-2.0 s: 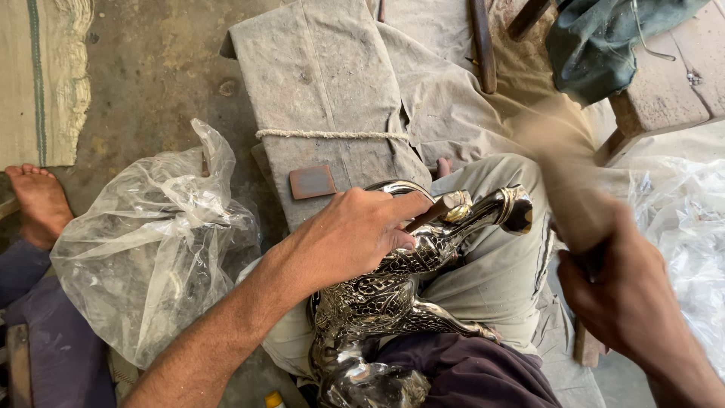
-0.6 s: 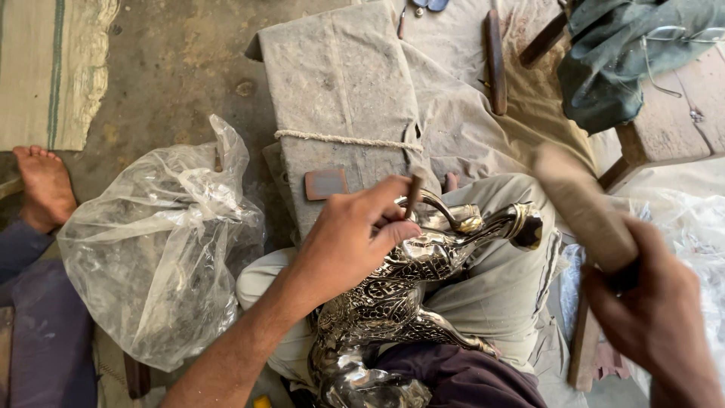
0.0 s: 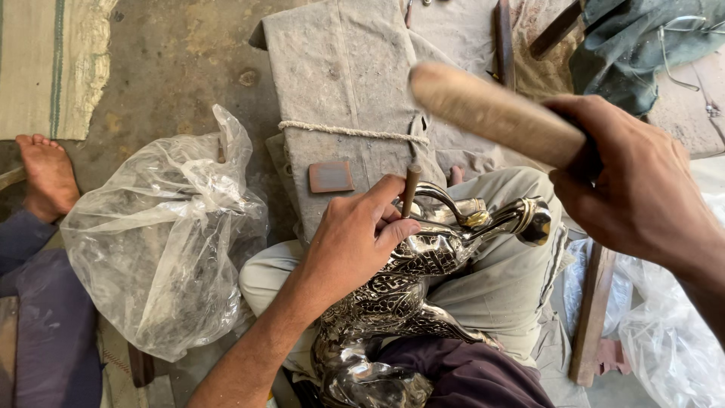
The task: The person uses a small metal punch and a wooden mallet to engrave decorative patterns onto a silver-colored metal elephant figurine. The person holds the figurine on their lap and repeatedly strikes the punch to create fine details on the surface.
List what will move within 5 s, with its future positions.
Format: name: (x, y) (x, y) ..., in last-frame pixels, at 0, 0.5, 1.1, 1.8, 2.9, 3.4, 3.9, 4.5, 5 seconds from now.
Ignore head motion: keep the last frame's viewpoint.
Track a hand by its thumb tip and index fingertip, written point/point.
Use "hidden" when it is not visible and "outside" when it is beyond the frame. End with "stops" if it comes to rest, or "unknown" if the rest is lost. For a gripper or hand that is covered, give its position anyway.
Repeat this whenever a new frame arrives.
flat wooden mallet stick: (510, 119) (513, 138) (552, 100) (517, 177) (622, 149) (546, 206) (574, 178) (546, 224) (583, 263)
small metal punch: (409, 193) (407, 195) (410, 193) (409, 202) (434, 211) (430, 215) (435, 214) (439, 222) (462, 242)
left hand: (416, 226)/(406, 199) (415, 226)/(407, 199) (417, 225)/(407, 196) (417, 232)/(410, 198) (430, 244)/(429, 207) (429, 242)/(432, 206) (429, 243)/(437, 202) (434, 245)/(438, 213) (432, 243)/(460, 232)
right hand: (554, 172)/(551, 110) (582, 159)/(553, 128) (575, 189)/(578, 140) (584, 202)/(573, 161) (586, 240)/(610, 179) (592, 234)/(589, 183) (581, 232)/(588, 200) (594, 255)/(586, 206) (556, 277)/(587, 251)

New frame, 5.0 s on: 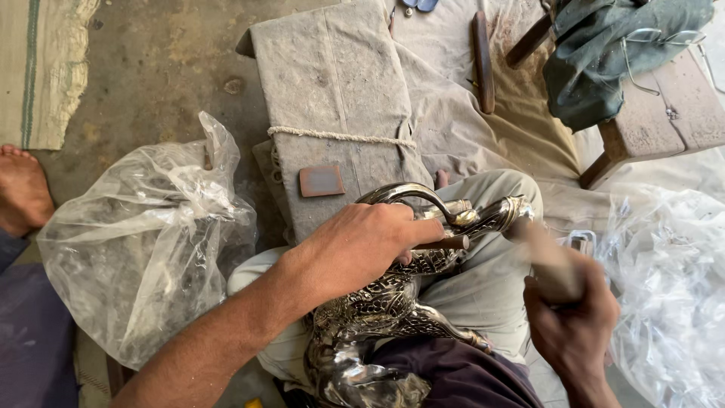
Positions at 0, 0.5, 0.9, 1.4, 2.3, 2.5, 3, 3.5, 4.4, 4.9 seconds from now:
flat wooden mallet stick: (552, 263) (587, 235) (562, 194) (470, 165) (405, 190) (405, 192) (418, 203) (379, 189) (409, 192) (478, 155)
small metal punch: (444, 243) (302, 213) (342, 220) (352, 237) (358, 229) (356, 232) (355, 230) (354, 228) (367, 226) (374, 224)
left hand: (416, 244)/(442, 233) (327, 225)/(313, 213) (365, 235)/(347, 207) (375, 235)/(370, 236) (377, 235)/(371, 232) (376, 233)/(370, 228) (374, 236)/(369, 226) (371, 232)/(367, 229) (372, 225)/(366, 224) (394, 226)/(385, 214)
right hand: (528, 277)/(555, 252) (542, 273)/(563, 254) (543, 254)/(567, 191) (550, 172)/(496, 115) (496, 181)/(421, 145) (503, 184)/(424, 144) (485, 194)/(404, 159) (458, 191)/(399, 134) (495, 163)/(440, 119) (535, 130)/(527, 117)

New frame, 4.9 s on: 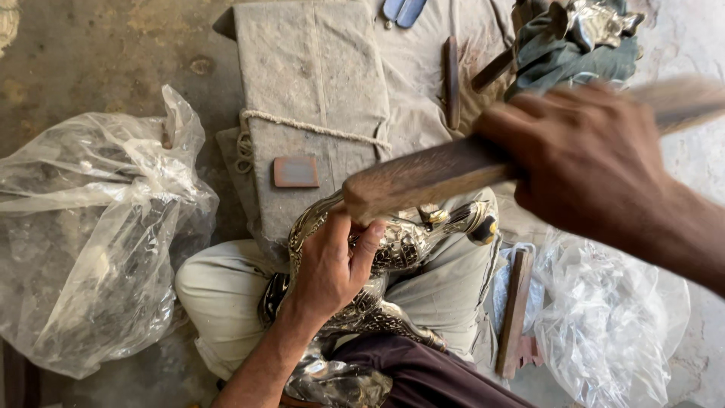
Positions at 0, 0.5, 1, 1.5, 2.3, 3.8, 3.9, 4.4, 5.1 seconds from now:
flat wooden mallet stick: (459, 167) (483, 86) (456, 155) (460, 168) (514, 171) (434, 174) (473, 115) (432, 196) (497, 158)
small metal punch: (358, 224) (368, 220) (369, 216) (370, 223) (247, 239) (381, 205) (382, 204) (385, 216) (388, 213)
left hand: (378, 228)/(369, 216) (383, 232)/(375, 220) (387, 232)/(377, 216) (389, 232)/(384, 221) (272, 236)/(261, 229) (384, 236)/(383, 207) (384, 237)/(380, 214) (389, 242)/(384, 215) (386, 244)/(389, 214)
right hand: (509, 149)/(504, 137) (497, 156)/(491, 88) (504, 141)/(492, 129) (515, 146)/(502, 136) (554, 191)/(579, 144) (478, 212)/(489, 187) (468, 195)/(482, 158) (474, 237)/(485, 210) (476, 233)/(491, 218)

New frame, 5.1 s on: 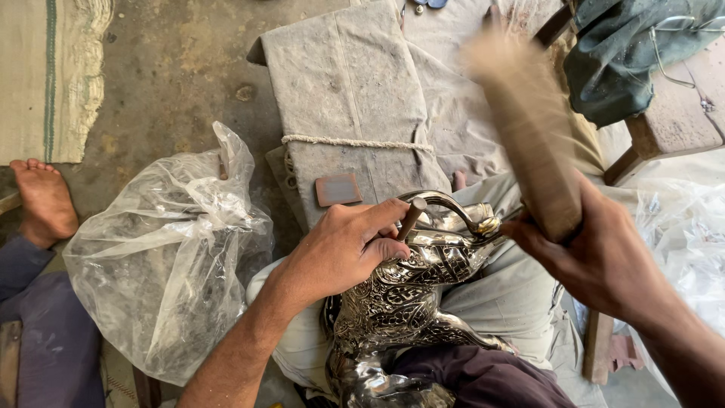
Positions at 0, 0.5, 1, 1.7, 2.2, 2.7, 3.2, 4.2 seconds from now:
flat wooden mallet stick: (532, 142) (489, 202) (554, 159) (515, 193) (613, 175) (522, 146) (530, 163) (587, 140)
left hand: (410, 252)/(412, 219) (408, 256)/(410, 228) (411, 261)/(411, 230) (409, 260)/(412, 230) (402, 254)/(405, 223) (410, 251)/(407, 223) (411, 255)/(413, 228) (412, 255)/(425, 228)
right hand: (513, 230)/(532, 210) (526, 239)/(556, 220) (515, 258)/(539, 248) (521, 262)/(532, 221) (604, 227)/(620, 156) (573, 174)/(549, 122) (575, 190)/(562, 137) (575, 220)/(588, 173)

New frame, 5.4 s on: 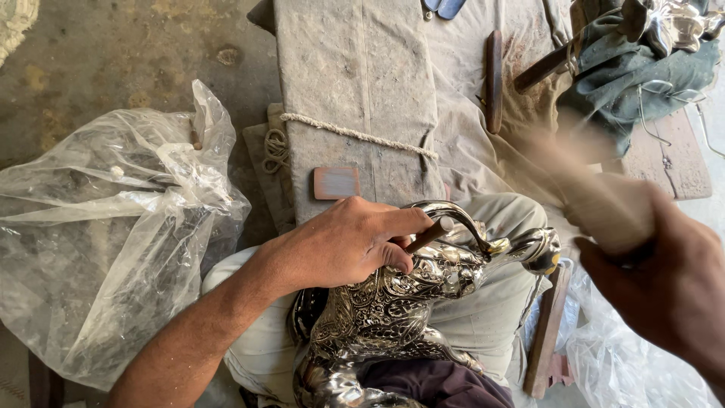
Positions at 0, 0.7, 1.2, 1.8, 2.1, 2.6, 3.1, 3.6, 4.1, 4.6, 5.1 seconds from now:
flat wooden mallet stick: (595, 198) (553, 223) (536, 225) (542, 214) (590, 189) (533, 117) (468, 102) (464, 160) (501, 92) (455, 137) (449, 98)
small metal punch: (429, 235) (429, 235) (426, 238) (426, 229) (369, 177) (422, 197) (432, 199) (435, 202) (428, 203) (424, 207) (390, 209)
left hand: (400, 243)/(433, 234) (411, 253)/(436, 234) (417, 268)/(443, 229) (415, 254)/(430, 226) (391, 220)/(381, 192) (429, 238)/(416, 216) (437, 238)/(423, 219) (434, 240)/(424, 217) (433, 241)/(417, 222) (429, 246)/(417, 224) (394, 250)/(381, 222)
right hand: (576, 245)/(601, 191) (611, 254)/(598, 208) (599, 252)/(582, 210) (605, 243)/(591, 202) (595, 243)/(627, 229) (544, 197)/(559, 172) (484, 185)/(492, 156) (499, 183)/(502, 157) (487, 181)/(490, 164) (482, 186)/(490, 152) (462, 191)/(471, 171)

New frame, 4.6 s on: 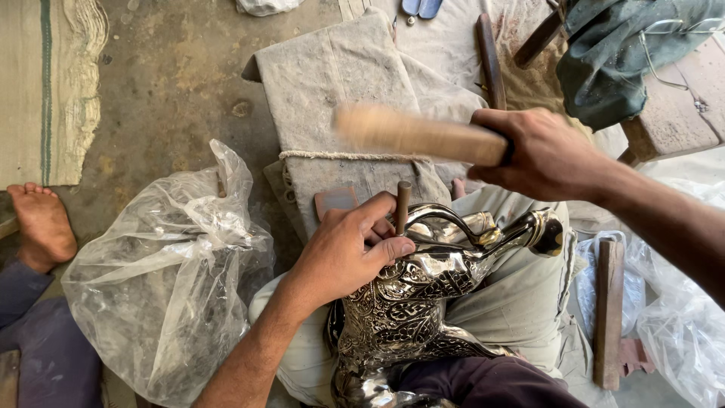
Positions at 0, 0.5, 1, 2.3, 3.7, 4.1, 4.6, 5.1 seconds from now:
flat wooden mallet stick: (431, 136) (408, 102) (382, 174) (425, 147) (417, 169) (432, 90) (419, 115) (403, 152)
small metal punch: (402, 209) (375, 215) (385, 220) (398, 209) (393, 212) stops
left hand: (410, 245)/(400, 226) (382, 253)/(370, 228) (395, 251)/(383, 229) (404, 246)/(392, 230) (403, 249)/(390, 233) (405, 248)/(393, 229) stops
right hand: (465, 178)/(469, 143) (438, 187)/(447, 166) (473, 179)/(448, 138) (474, 172)/(473, 156) (480, 173)/(490, 163) (474, 177)/(479, 150) (471, 179)/(474, 163) (469, 175)/(474, 163)

